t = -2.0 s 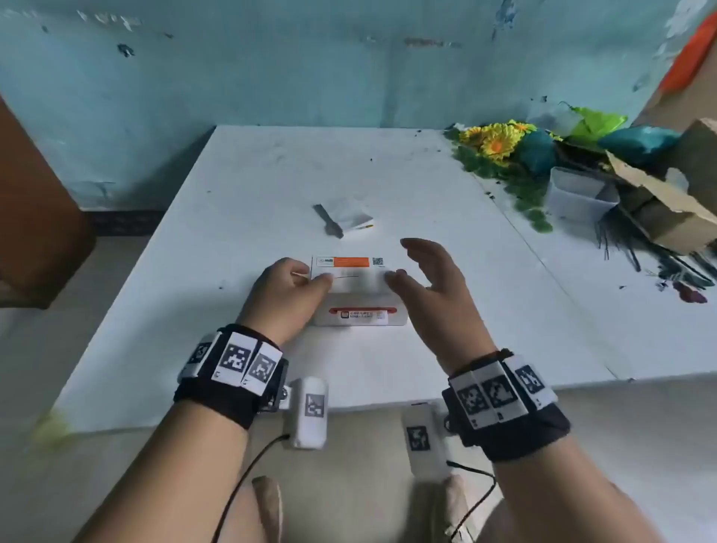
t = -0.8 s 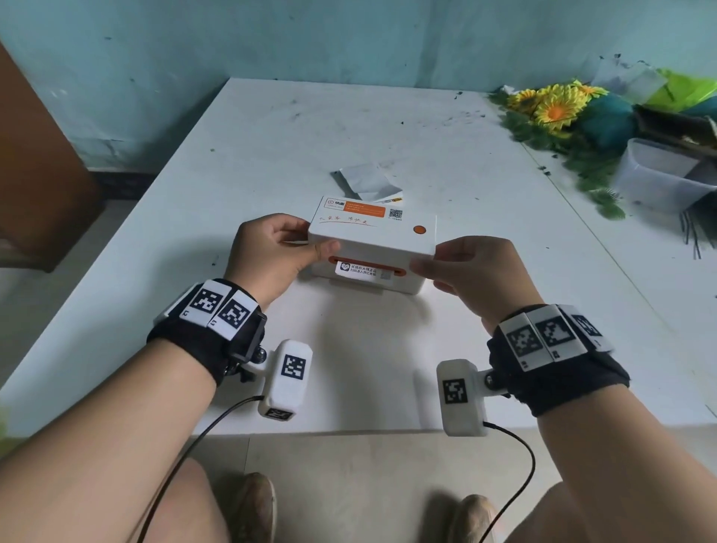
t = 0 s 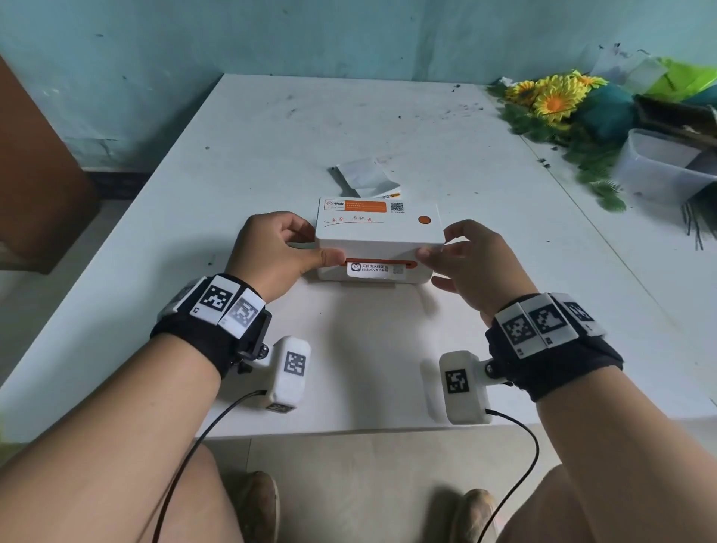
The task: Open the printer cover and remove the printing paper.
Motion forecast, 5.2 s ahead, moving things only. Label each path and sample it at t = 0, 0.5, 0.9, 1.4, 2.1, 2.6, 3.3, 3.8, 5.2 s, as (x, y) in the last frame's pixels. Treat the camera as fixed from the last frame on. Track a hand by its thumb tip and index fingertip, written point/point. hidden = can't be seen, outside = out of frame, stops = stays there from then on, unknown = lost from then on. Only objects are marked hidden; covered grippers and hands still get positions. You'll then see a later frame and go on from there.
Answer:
white and orange label printer: (378, 240) (379, 240) (378, 246) (378, 250) (400, 270) (412, 279) (419, 287) (408, 278) (392, 264)
left hand: (343, 259)/(314, 244) (344, 250)/(320, 243) (337, 228)/(314, 230) (343, 251)/(315, 241) (358, 269)/(334, 255) (363, 248)/(342, 261) (376, 222)/(357, 270) (345, 195)/(345, 242) (353, 295)/(352, 274)
right hand: (418, 248)/(438, 242) (419, 246)/(438, 242) (422, 229)/(438, 235) (423, 235)/(439, 241) (450, 287)/(460, 265) (454, 286)/(465, 268) (470, 308)/(455, 290) (461, 293)/(457, 295) (390, 284)/(383, 255)

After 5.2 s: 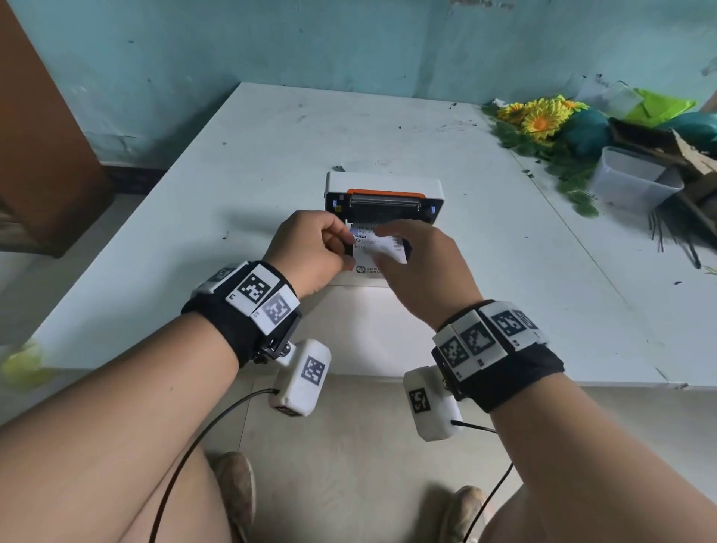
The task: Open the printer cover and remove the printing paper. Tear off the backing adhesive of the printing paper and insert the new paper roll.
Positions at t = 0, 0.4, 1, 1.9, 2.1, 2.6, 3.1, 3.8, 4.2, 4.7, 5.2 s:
white and orange label printer: (382, 222) (382, 222) (382, 222) (382, 222) (382, 222) (382, 222) (382, 222) (382, 222) (382, 235) (394, 217) (440, 222)
printed shipping label: (376, 250) (375, 251) (378, 248) (471, 221) (495, 233) (506, 259) (490, 276) hidden hidden hidden hidden
left hand: (350, 266)/(350, 247) (373, 255)/(368, 242) (347, 230)/(370, 242) (423, 235)/(464, 239) (442, 243)/(478, 243) (483, 254)/(503, 249) (495, 249)/(498, 245) (282, 200)/(311, 229) (314, 193)/(329, 212) (348, 215)/(361, 204) (367, 208)/(369, 211)
right hand: (382, 252)/(377, 229) (395, 278)/(360, 253) (404, 256)/(386, 266) (487, 242)/(483, 231) (514, 251)/(519, 242) (533, 277)/(513, 252) (502, 258)/(503, 253) (450, 189)/(423, 220) (423, 187)/(410, 217) (408, 181)/(427, 187) (459, 180)/(504, 219)

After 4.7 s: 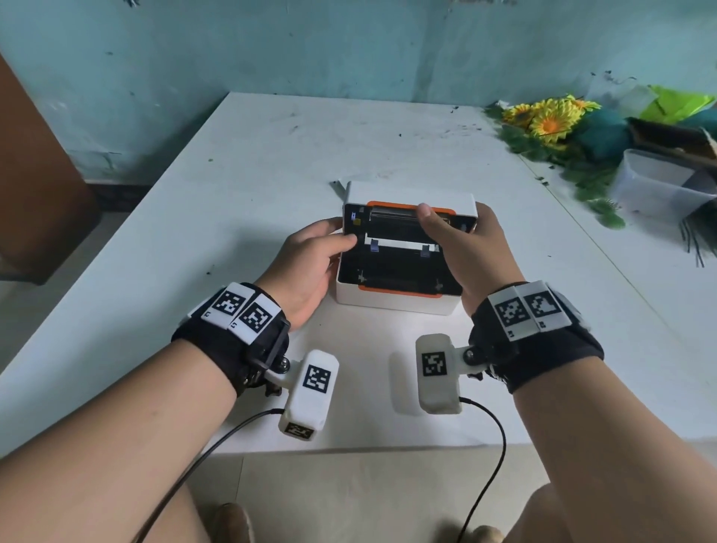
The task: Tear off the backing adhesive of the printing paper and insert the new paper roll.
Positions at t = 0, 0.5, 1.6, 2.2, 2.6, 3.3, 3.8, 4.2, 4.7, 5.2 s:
white and orange label printer: (403, 247) (458, 250) (390, 253) (390, 253) (390, 253) (390, 253) (390, 253) (390, 253) (448, 248) (438, 268)
blank white folded label paper: hidden (368, 196) (368, 196) (368, 196) (359, 187) (352, 181) (350, 176) (352, 172) (368, 177) (365, 186)
left hand: (349, 244)/(364, 229) (372, 236)/(373, 239) (342, 176)/(356, 199) (345, 173)/(358, 196) (344, 175)/(358, 199) (346, 179)/(359, 201) (348, 181)/(356, 196) (364, 202)/(367, 198) (380, 221)/(383, 219) (360, 234)/(365, 231)
right hand: (419, 204)/(439, 209) (479, 201)/(529, 241) (375, 154)/(389, 170) (367, 172)/(382, 182) (377, 174)/(384, 181) (366, 178)/(374, 188) (373, 175)/(370, 177) (381, 154)/(381, 162) (478, 235)/(505, 198) (496, 265)/(481, 213)

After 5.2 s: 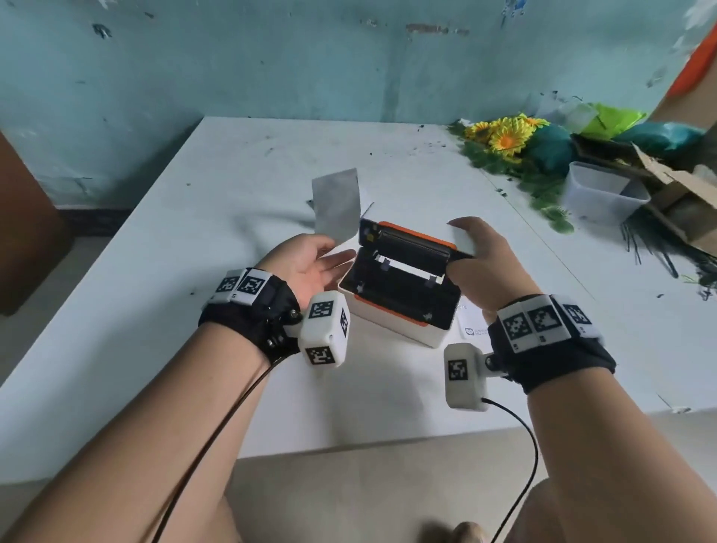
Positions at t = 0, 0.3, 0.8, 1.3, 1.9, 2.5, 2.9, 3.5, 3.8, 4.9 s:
white and orange label printer: (406, 278) (390, 302) (370, 309) (372, 311) (372, 316) (371, 317) (374, 320) (372, 323) (371, 317) (363, 313)
blank white folded label paper: (337, 206) (319, 209) (338, 216) (344, 216) (351, 222) (358, 229) (370, 236) (358, 237) stops
left hand: (335, 249)/(339, 247) (317, 254)/(321, 249) (330, 270)/(333, 271) (323, 269)/(345, 272) (324, 260)/(346, 274) (318, 264)/(346, 270) (321, 235)/(352, 260) (328, 247)/(357, 271) (324, 237)/(356, 263) (314, 233)/(345, 264)
right hand: (457, 272)/(441, 226) (442, 289)/(411, 243) (406, 301)/(397, 232) (395, 243)/(384, 263) (401, 250)/(392, 260) (403, 239)/(392, 251) (405, 248)/(398, 276) (412, 250)/(391, 279) (405, 253)/(392, 275) (406, 240)/(382, 283)

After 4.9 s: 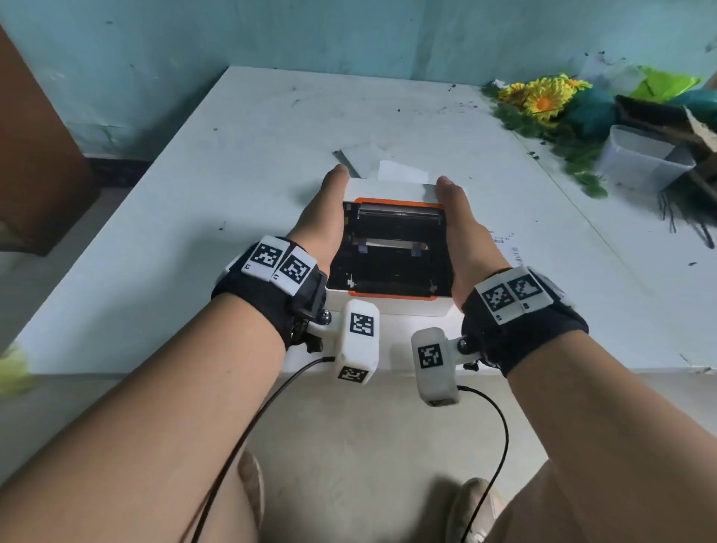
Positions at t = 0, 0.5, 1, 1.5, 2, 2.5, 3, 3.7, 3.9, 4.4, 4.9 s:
blank white folded label paper: (392, 169) (396, 170) (391, 171) (391, 172) (390, 173) (382, 171) (382, 169) (376, 162) (374, 163) (374, 172) (376, 166)
left hand: (346, 168)/(375, 202) (343, 167)/(376, 201) (352, 172)/(376, 206) (351, 175)/(371, 210) (354, 178)/(373, 219) (344, 172)/(361, 223) (347, 185)/(372, 212) (315, 202)/(347, 220) (329, 205)/(348, 220) (369, 178)/(379, 196) (364, 178)/(376, 202)

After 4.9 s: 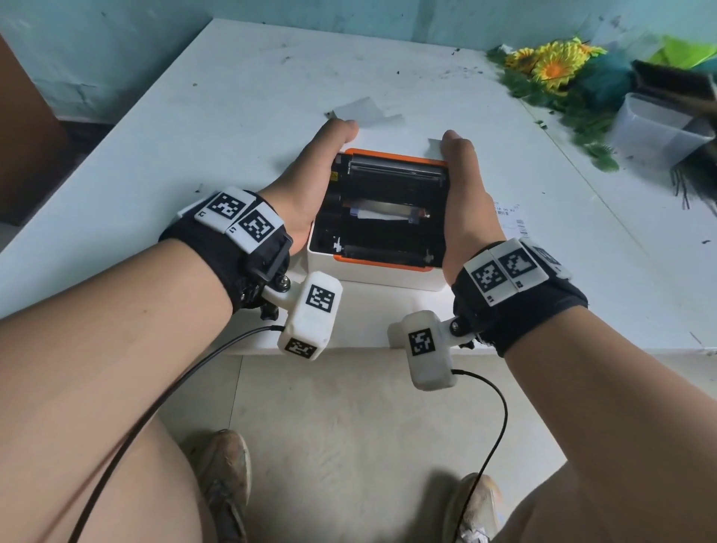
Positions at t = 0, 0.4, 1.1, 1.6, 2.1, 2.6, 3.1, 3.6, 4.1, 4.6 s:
blank white folded label paper: (370, 114) (369, 113) (372, 123) (377, 127) (378, 128) (383, 213) (384, 222) (381, 222) (384, 223) (386, 231)
left hand: (355, 128)/(369, 159) (354, 128)/(369, 156) (359, 127)/(372, 152) (357, 130)/(370, 153) (356, 130)/(372, 155) (363, 125)/(373, 151) (355, 116)/(362, 153) (339, 114)/(360, 172) (332, 117)/(363, 166) (334, 113)/(362, 168)
right hand: (443, 135)/(407, 181) (442, 134)/(405, 179) (441, 133)/(407, 182) (432, 134)/(407, 178) (434, 135)/(406, 177) (438, 136)/(406, 180) (437, 138)/(408, 178) (433, 130)/(404, 180) stops

